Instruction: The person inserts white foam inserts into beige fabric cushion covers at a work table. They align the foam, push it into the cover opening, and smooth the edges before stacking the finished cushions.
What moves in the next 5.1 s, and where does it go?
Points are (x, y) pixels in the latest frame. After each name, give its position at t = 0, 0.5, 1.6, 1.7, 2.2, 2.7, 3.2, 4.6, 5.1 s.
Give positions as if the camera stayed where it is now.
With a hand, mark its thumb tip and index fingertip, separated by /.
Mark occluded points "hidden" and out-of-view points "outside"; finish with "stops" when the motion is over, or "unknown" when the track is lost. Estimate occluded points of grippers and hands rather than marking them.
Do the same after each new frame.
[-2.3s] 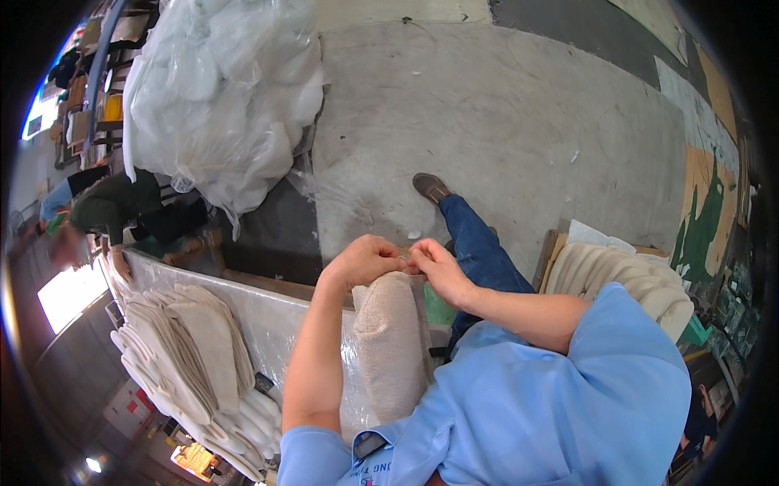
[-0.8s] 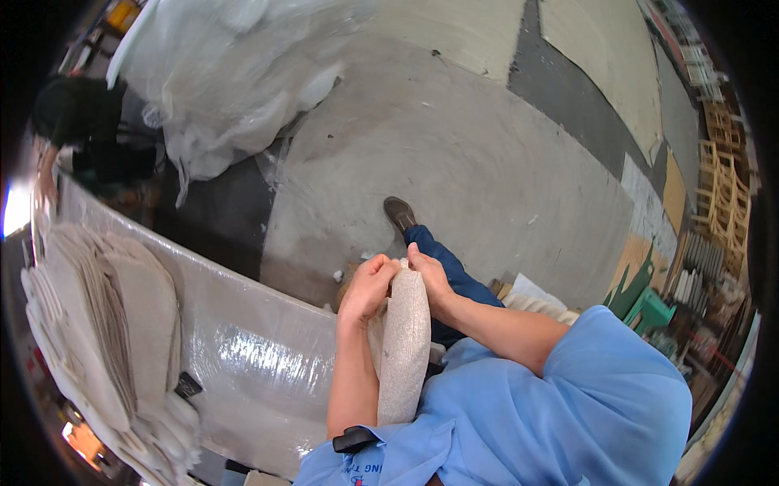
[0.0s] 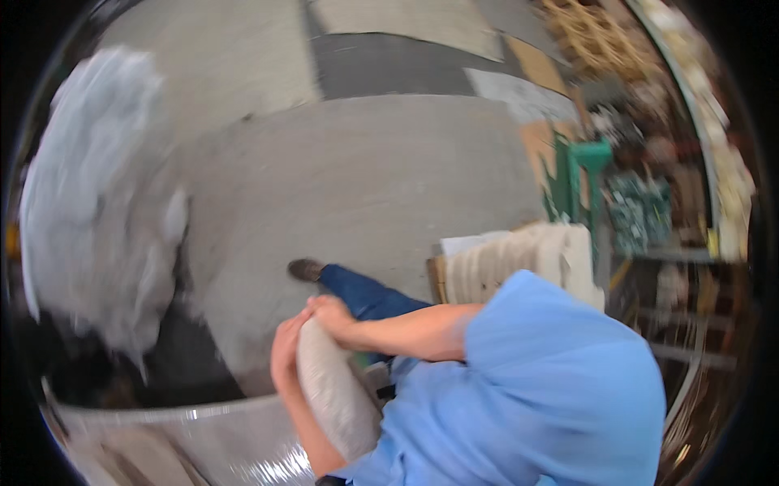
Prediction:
beige cushion cover with foam insert: (337, 391) (377, 359) (364, 358) (369, 349) (332, 392) (322, 364) (328, 355) (302, 367) (300, 370)
left hand: (310, 304)/(321, 315) (309, 306)/(325, 320) (280, 346)/(292, 351) (281, 346)/(294, 351) (274, 400)/(272, 390) (281, 401)/(289, 396) (286, 395)/(294, 395) (319, 401)/(328, 391) (321, 420)/(333, 411)
right hand: (307, 297)/(305, 308) (309, 300)/(318, 302) (309, 322)/(307, 335) (313, 332)/(312, 335) (231, 323)/(246, 333) (266, 327)/(270, 336) (270, 342)/(280, 348) (256, 367)/(268, 365) (274, 380)/(290, 375)

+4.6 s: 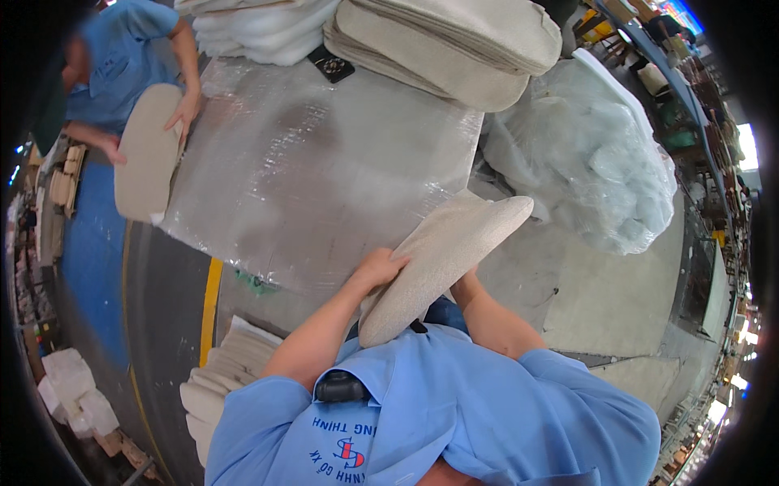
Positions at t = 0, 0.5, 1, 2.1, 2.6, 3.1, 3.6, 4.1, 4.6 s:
beige cushion cover with foam insert: (436, 261) (439, 261) (444, 268) (410, 283) (410, 286) (394, 290) (381, 287) (417, 160) (431, 270)
left hand: (408, 255)/(399, 261) (395, 245)/(385, 254) (374, 283)/(366, 286) (335, 269)/(337, 275) (335, 269)/(336, 278) (335, 322)/(314, 321) (308, 325)/(322, 312) (384, 179)/(339, 148) (418, 245)/(409, 253)
right hand: (459, 228)/(443, 231) (438, 230)/(421, 237) (501, 185)/(490, 196) (409, 234)/(417, 228) (394, 230)/(403, 231) (401, 234)/(404, 224) (388, 240)/(395, 231) (412, 205)/(399, 203) (439, 250)/(425, 242)

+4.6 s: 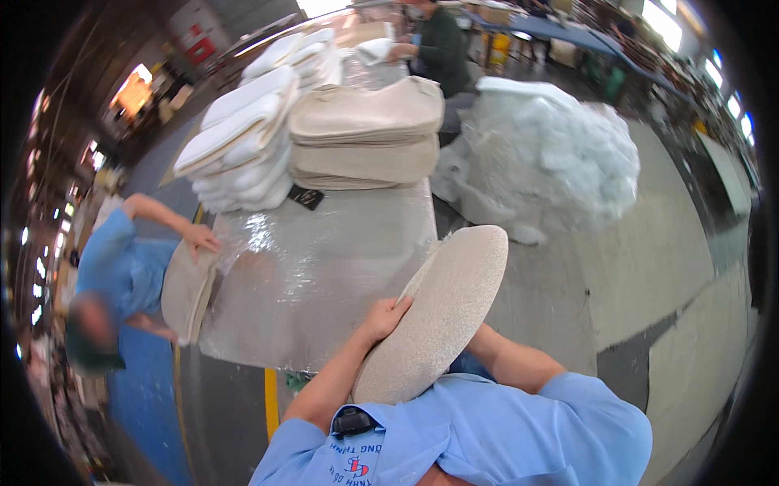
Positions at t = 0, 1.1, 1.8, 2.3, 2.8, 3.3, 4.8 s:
beige cushion cover with foam insert: (432, 313) (437, 342) (449, 347) (447, 340) (459, 354) (451, 345) (426, 302)
left hand: (410, 296)/(410, 308) (433, 313)/(421, 310) (443, 302)/(429, 309) (460, 296)/(450, 299) (476, 299)/(466, 303) (471, 298)/(458, 299) (406, 252)/(411, 260)
right hand: (432, 295)/(420, 295) (477, 321)/(465, 313) (464, 326)/(454, 321) (455, 327)/(446, 321) (470, 330)/(464, 326) (473, 320)/(465, 319) (458, 238)/(447, 242)

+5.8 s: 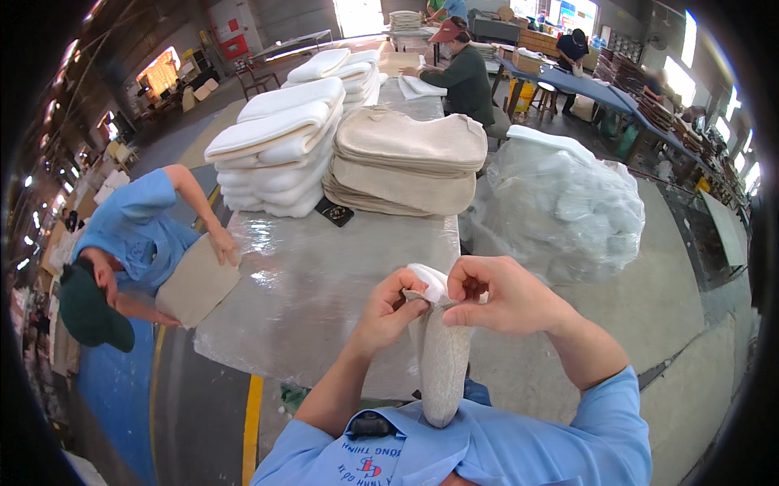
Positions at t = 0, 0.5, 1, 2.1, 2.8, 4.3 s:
beige cushion cover with foam insert: (441, 352) (438, 363) (422, 355) (395, 349) (405, 360) (355, 357)
left hand: (425, 304)/(420, 295) (428, 312)/(425, 300) (403, 295)/(416, 308) (366, 266)/(393, 228) (376, 303)/(394, 280) (315, 425)/(301, 398)
right hand: (447, 319)/(462, 302) (422, 317)/(439, 311) (413, 298)/(425, 304) (419, 333)/(404, 231) (383, 311)/(411, 307) (428, 291)/(419, 294)

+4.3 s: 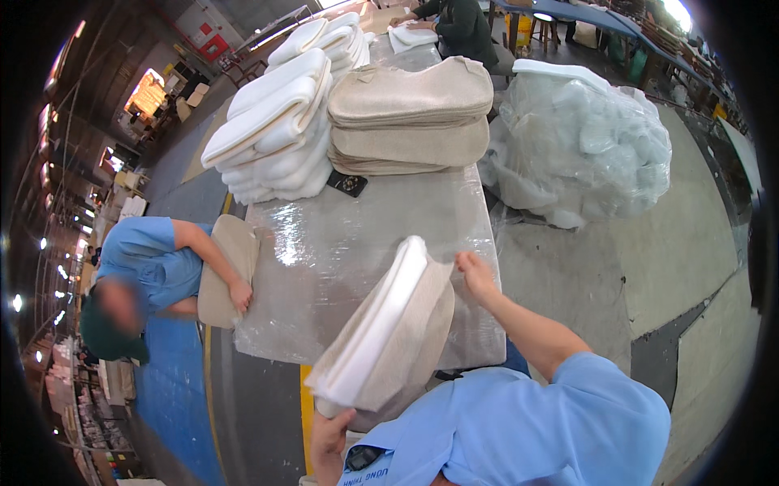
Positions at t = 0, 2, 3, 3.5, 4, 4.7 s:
beige cushion cover with foam insert: (387, 334) (419, 275) (414, 363) (429, 367) (441, 364) (429, 349)
left hand: (356, 410)/(340, 384) (391, 290)/(381, 254) (429, 328)/(420, 286) (443, 290)/(433, 283) (461, 283)/(447, 285) (428, 267)/(427, 284)
right hand: (453, 251)/(445, 256) (499, 183)/(460, 190) (435, 285)/(431, 279) (459, 302)/(459, 293) (470, 292)/(465, 284) (460, 268)/(454, 271)

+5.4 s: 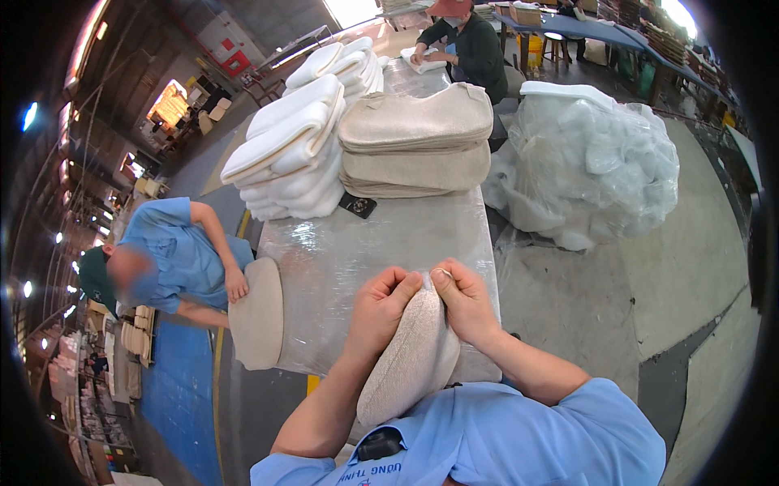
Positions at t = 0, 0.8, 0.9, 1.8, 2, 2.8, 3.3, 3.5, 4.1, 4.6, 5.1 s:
beige cushion cover with foam insert: (410, 355) (425, 312) (431, 315) (443, 307) (442, 301) (435, 291) (438, 298) (438, 293) (436, 288) (443, 299) (445, 297)
scrap of white fiber padding: hidden hidden hidden hidden hidden (451, 222) (425, 231) (493, 173) (413, 183) (357, 279) hidden
left hand: (414, 277)/(418, 282) (411, 282)/(402, 268) (423, 286)/(433, 279) (431, 256)/(418, 242) (423, 247)/(420, 238) (388, 211)/(412, 203) (396, 216)/(409, 207) (396, 212)/(409, 202) (388, 211)/(401, 203) (350, 284)/(345, 283) (357, 391)/(356, 387)
right hand: (432, 273)/(429, 284) (409, 280)/(427, 251) (418, 260)/(431, 247) (417, 214)/(413, 214) (427, 225)/(422, 225) (465, 201)/(459, 202) (423, 225)/(423, 218) (480, 170)/(476, 171) (414, 182)/(407, 178) (406, 237)/(388, 199) (405, 231)/(395, 215)

